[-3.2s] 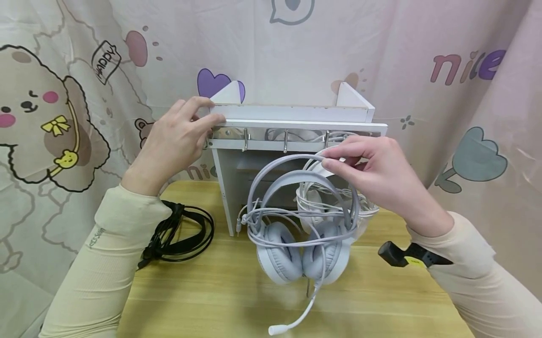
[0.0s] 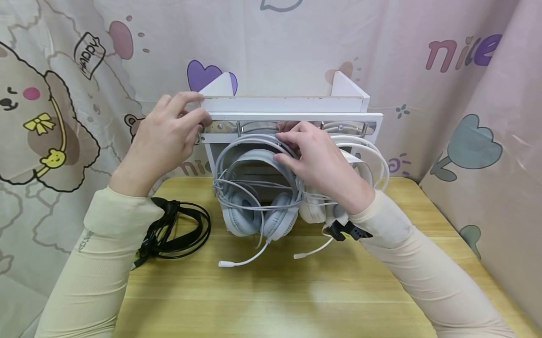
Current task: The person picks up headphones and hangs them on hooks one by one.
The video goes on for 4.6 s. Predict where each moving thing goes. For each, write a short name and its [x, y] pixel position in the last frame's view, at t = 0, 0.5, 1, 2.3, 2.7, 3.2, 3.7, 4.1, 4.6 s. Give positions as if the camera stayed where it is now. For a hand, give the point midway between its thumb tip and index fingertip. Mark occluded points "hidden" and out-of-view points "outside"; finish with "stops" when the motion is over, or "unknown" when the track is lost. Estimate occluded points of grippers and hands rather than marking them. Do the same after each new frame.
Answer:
left hand: [194, 120] [198, 125] [200, 131] [215, 196] [214, 206] [201, 215] [192, 216] [184, 216] [174, 216]
right hand: [270, 148] [274, 153] [287, 168] [317, 208] [327, 211] [347, 185] [360, 145] [359, 121] [343, 109]

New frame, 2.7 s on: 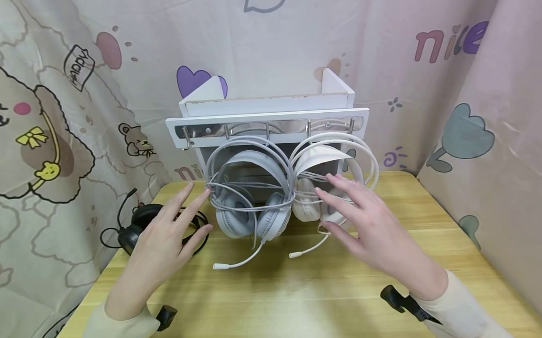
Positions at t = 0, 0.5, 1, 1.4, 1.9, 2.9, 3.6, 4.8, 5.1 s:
black headset with microphone: [147, 228] [147, 228] [147, 228] [147, 228] [147, 228] [147, 228] [147, 228] [171, 230] [170, 231]
left hand: [203, 209] [192, 219] [184, 220] [177, 221] [167, 220] [179, 211] [195, 208] [193, 218] [193, 220]
right hand: [314, 210] [332, 183] [343, 143] [341, 119] [326, 107] [325, 101] stops

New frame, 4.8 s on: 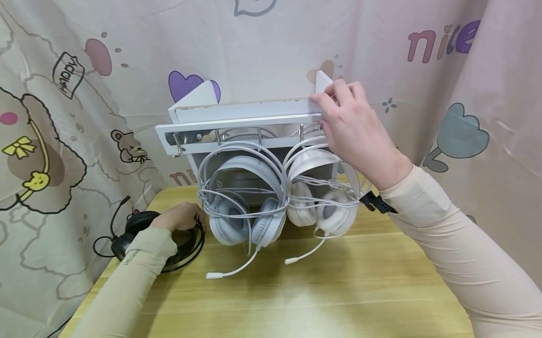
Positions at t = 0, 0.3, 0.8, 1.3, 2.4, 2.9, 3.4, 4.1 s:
black headset with microphone: [161, 240] [160, 241] [158, 244] [155, 247] [144, 243] [142, 244] [147, 243] [155, 241]
left hand: [188, 224] [188, 226] [181, 224] [175, 222] [158, 210] [149, 202] [140, 198] [141, 204]

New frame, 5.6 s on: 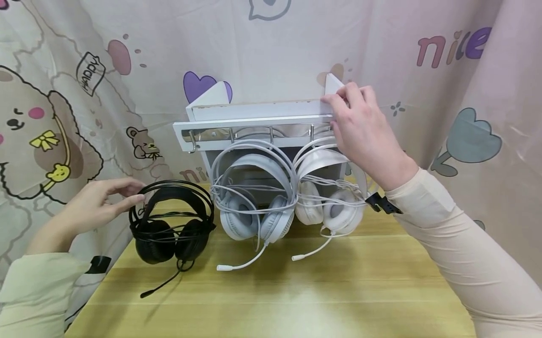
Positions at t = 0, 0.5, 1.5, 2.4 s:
black headset with microphone: [173, 223] [172, 217] [165, 194] hidden
left hand: [136, 194] [127, 188] [116, 162] unknown

